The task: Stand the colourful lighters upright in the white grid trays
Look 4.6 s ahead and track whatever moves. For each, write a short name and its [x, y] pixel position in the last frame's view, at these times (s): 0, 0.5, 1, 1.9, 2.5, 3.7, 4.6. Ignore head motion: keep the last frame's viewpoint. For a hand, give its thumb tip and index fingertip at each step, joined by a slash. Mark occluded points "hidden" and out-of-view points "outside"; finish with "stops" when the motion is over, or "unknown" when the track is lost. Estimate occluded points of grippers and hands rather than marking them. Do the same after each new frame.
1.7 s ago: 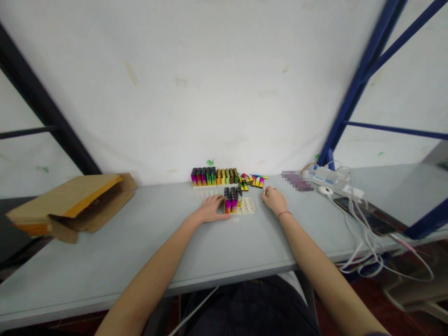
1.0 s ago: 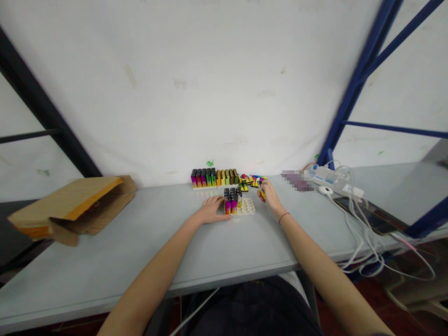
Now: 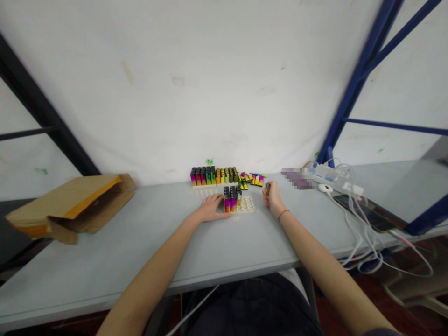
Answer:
yellow lighter with dark top: [267, 189] [268, 189] [259, 191] [242, 199] stops
red and yellow lighter: [253, 180] [253, 180] [253, 180] [253, 180] [253, 180] [261, 193] [259, 196]
right hand: [269, 180]/[266, 191] [270, 179]/[267, 191] [257, 185]/[260, 187] [241, 201]/[242, 196] [262, 183]/[262, 179] [255, 197]/[257, 187] [259, 175]/[255, 184]

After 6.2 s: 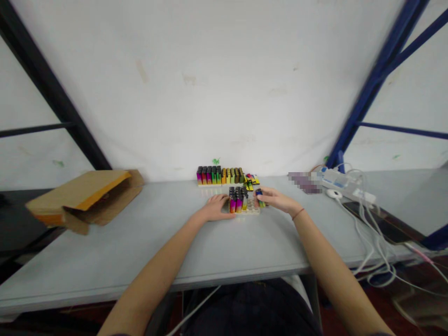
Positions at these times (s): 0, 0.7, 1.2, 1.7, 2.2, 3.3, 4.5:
blue gradient lighter: [263, 193] [248, 201] [245, 205] stops
magenta and yellow lighter: [262, 182] [262, 182] [270, 187] [278, 193] [269, 185] [272, 191] [251, 191]

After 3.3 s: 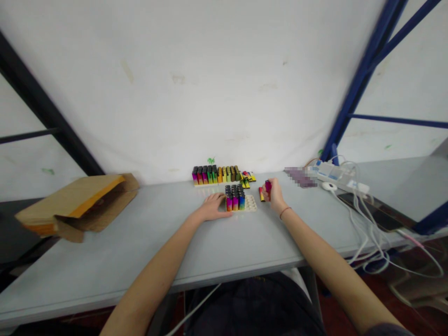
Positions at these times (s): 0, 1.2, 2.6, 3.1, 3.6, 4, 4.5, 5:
magenta and yellow lighter: [268, 188] [247, 188] [245, 191] [245, 191] [245, 191] [245, 191] [245, 191] hidden
white and yellow lighter: [267, 191] [267, 191] [273, 177] [274, 183] [273, 184] [274, 185] [260, 184] [248, 193]
right hand: [269, 176]/[267, 188] [245, 191]/[243, 186] [270, 177]/[270, 176] [275, 172]/[271, 184] [275, 175]/[273, 187] [276, 176]/[274, 187] [257, 179]/[261, 186] [248, 193]/[247, 188]

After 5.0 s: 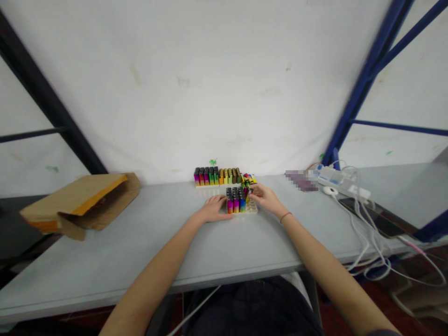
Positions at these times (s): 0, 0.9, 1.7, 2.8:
red and yellow lighter: [263, 193] [264, 189] [276, 187] [276, 188]
right hand: [249, 196]/[249, 190] [265, 193]/[264, 190] [276, 181]/[275, 188] [278, 180]/[275, 189]

